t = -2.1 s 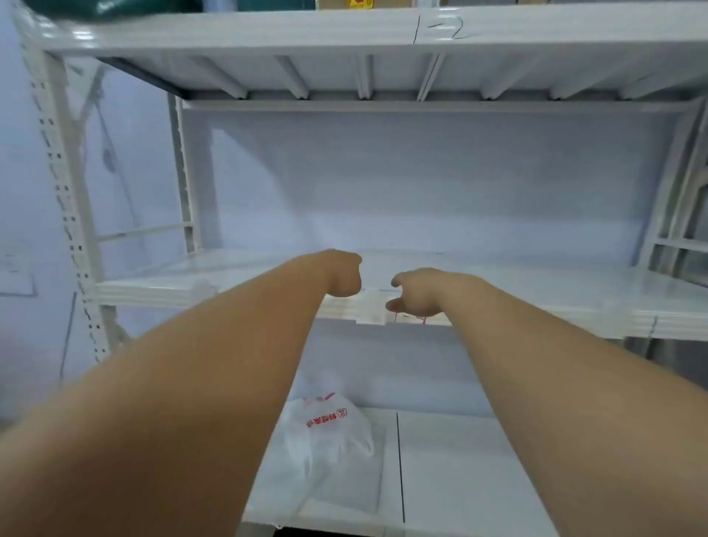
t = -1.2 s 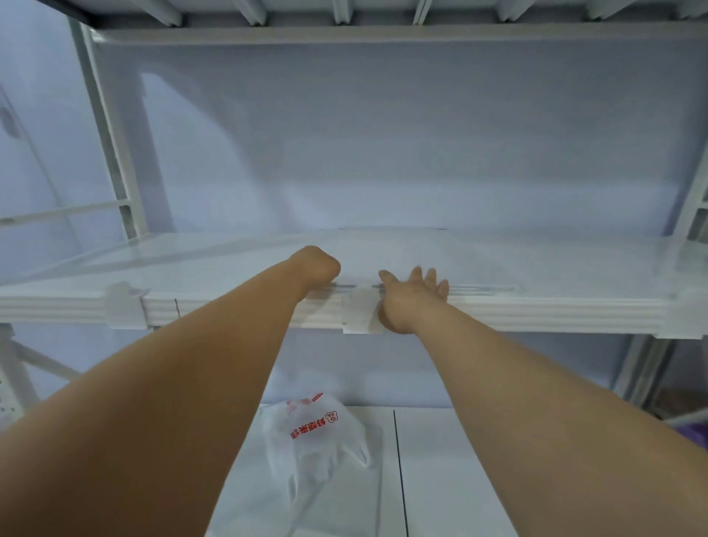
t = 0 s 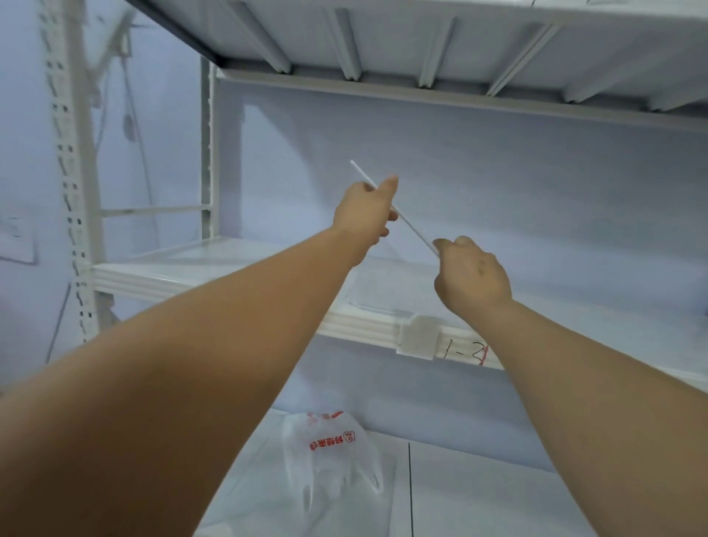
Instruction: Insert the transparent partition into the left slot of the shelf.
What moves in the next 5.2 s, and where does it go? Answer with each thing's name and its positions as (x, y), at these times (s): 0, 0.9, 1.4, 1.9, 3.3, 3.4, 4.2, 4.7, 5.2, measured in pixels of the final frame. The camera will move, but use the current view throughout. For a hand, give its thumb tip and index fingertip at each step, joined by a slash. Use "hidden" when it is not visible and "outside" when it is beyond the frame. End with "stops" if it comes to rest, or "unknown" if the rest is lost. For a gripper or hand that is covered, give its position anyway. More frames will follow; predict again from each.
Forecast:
transparent partition panel: (398, 216) (231, 126) (232, 137) (244, 162) (227, 186) (228, 187) (228, 187) (226, 188) (217, 188)
left hand: (392, 177)/(390, 199) (224, 115)/(242, 134) (221, 137)/(230, 143) (232, 177)/(238, 161) unknown
right hand: (459, 263)/(442, 247) (263, 273)/(268, 279) (193, 269)/(220, 263) (228, 274)/(237, 269) (224, 272)/(210, 257) (226, 280)/(209, 259) (221, 282)/(218, 253) (221, 282)/(216, 248) (221, 282)/(214, 248)

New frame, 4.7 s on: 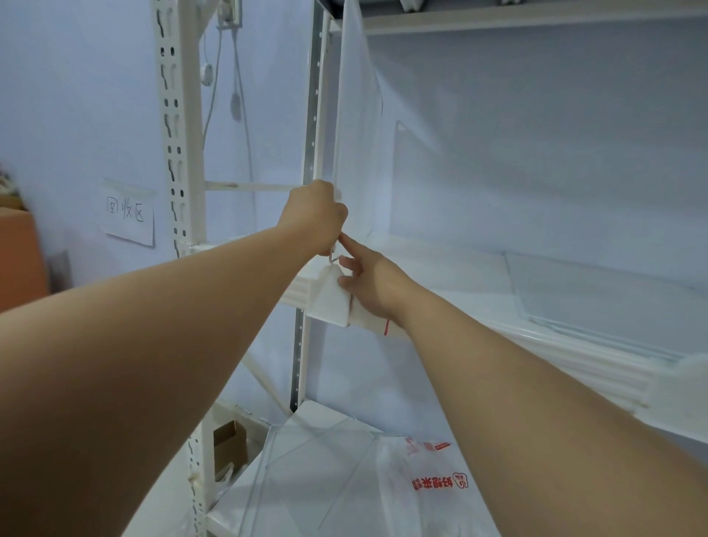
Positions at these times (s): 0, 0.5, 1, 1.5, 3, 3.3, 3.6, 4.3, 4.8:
transparent partition panel: (358, 138) (351, 137) (352, 137) (346, 150) (379, 141) (377, 145) stops
left hand: (329, 211)/(336, 210) (324, 210)/(336, 210) (329, 210)/(330, 226) (318, 208)/(307, 236) (349, 287)/(335, 290) (342, 290)/(331, 291) (344, 287)/(336, 285) (349, 290)/(336, 285) (348, 289)/(330, 291)
right hand: (340, 274)/(334, 228) (340, 274)/(332, 227) (342, 278)/(334, 236) (355, 214)/(347, 228) (346, 225)/(339, 221) (332, 258)/(338, 254) (338, 252)/(334, 254) (342, 253)/(337, 255) (338, 260)/(346, 268)

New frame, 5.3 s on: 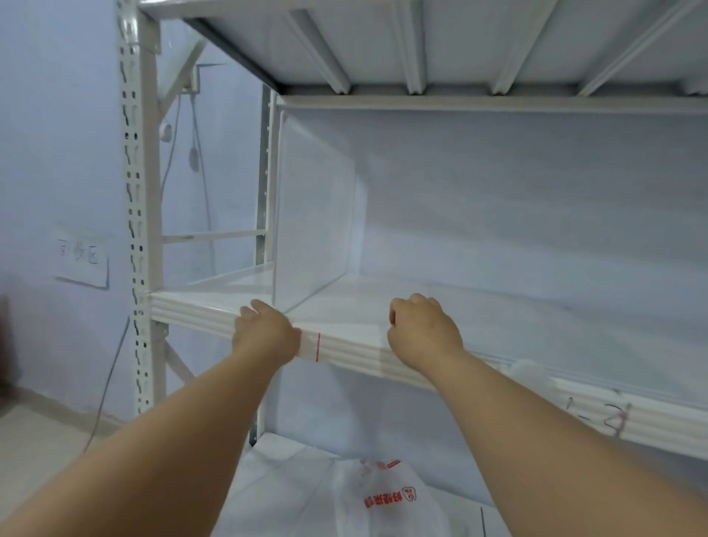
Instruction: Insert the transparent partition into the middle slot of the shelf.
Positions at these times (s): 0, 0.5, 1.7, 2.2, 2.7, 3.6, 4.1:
transparent partition panel: (537, 332) (537, 332) (578, 341) (621, 351) (609, 355) (652, 364) (573, 297)
left hand: (293, 324)/(250, 303) (459, 340)/(449, 328) (554, 347)/(562, 355) (627, 367)/(602, 365) (644, 392)/(597, 363) (662, 359)/(591, 338) (596, 277)/(561, 233)
right hand: (406, 322)/(395, 317) (522, 357)/(519, 335) (694, 397)/(667, 391) outside outside outside outside/(697, 317)

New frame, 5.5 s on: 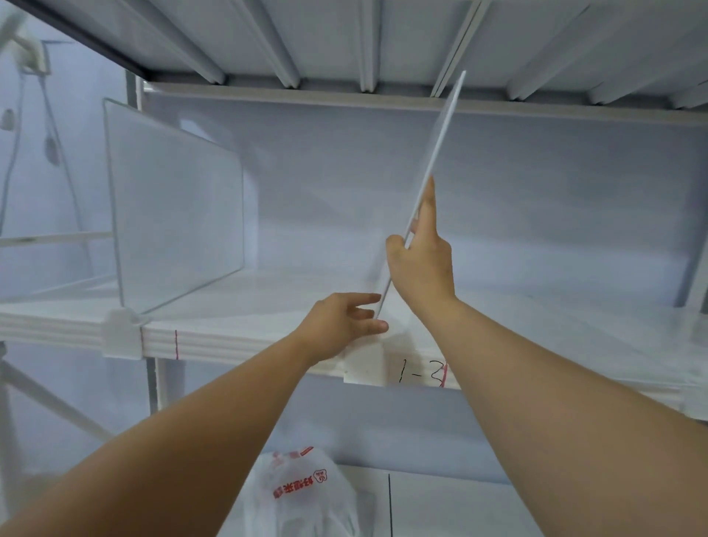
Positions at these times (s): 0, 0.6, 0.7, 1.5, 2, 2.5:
transparent partition panel: (418, 199) (375, 194) (374, 192) (401, 206) (406, 207) (424, 228)
left hand: (393, 326)/(382, 297) (372, 312)/(372, 320) (365, 310)/(366, 312) (371, 314)/(368, 333) (375, 316)/(370, 331) (378, 336)/(370, 329)
right hand: (400, 232)/(431, 167) (378, 236)/(379, 213) (373, 237)/(371, 212) (395, 241)/(397, 218) (398, 242)/(403, 223) (415, 259)/(405, 271)

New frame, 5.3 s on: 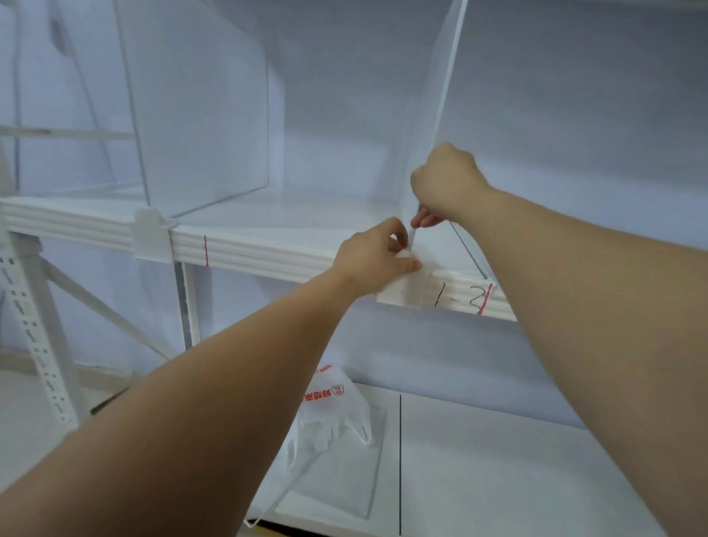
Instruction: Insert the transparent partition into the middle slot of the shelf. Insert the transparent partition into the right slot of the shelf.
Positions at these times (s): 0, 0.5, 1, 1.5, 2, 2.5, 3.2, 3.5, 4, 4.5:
transparent partition panel: (429, 122) (427, 116) (424, 118) (409, 137) stops
transparent partition panel: (603, 265) (603, 265) (603, 265) (603, 265) (603, 265) (611, 268) (603, 254) (610, 244) (645, 215) outside
left hand: (420, 261)/(403, 244) (417, 257)/(413, 240) (418, 257)/(409, 243) (411, 250)/(405, 227) (503, 279)/(509, 264) (501, 292)/(501, 289) (536, 240)/(531, 213) (579, 223)/(558, 227) (609, 153)/(657, 115) outside
right hand: (433, 183)/(419, 195) (427, 185)/(417, 190) (419, 191)/(407, 205) (461, 260)/(435, 264) (547, 289)/(525, 278) (634, 309)/(603, 292) (667, 290)/(622, 273) (704, 274)/(661, 261) outside outside

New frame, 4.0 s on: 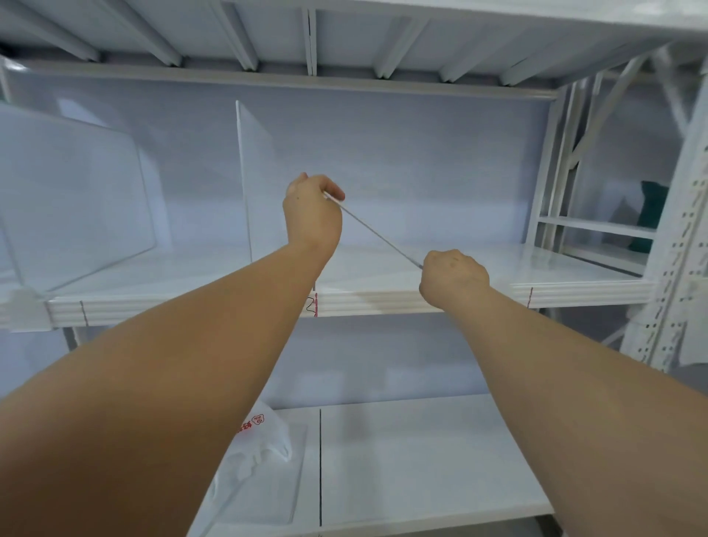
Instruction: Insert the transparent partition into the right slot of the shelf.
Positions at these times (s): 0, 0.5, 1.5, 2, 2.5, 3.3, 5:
transparent partition panel: (382, 235) (421, 237) (487, 169) (476, 179) (490, 192) (469, 186) (478, 191)
left hand: (317, 210)/(337, 188) (433, 228)/(404, 200) (482, 274)/(497, 243) (471, 289)/(466, 277) (474, 289)/(481, 267) (474, 287)/(489, 261) (460, 276)/(482, 260)
right hand: (441, 277)/(431, 270) (462, 279)/(459, 278) (501, 255)/(501, 264) (496, 245)/(496, 256) (498, 252)/(499, 255) (502, 254)/(499, 262) (501, 256)/(503, 261)

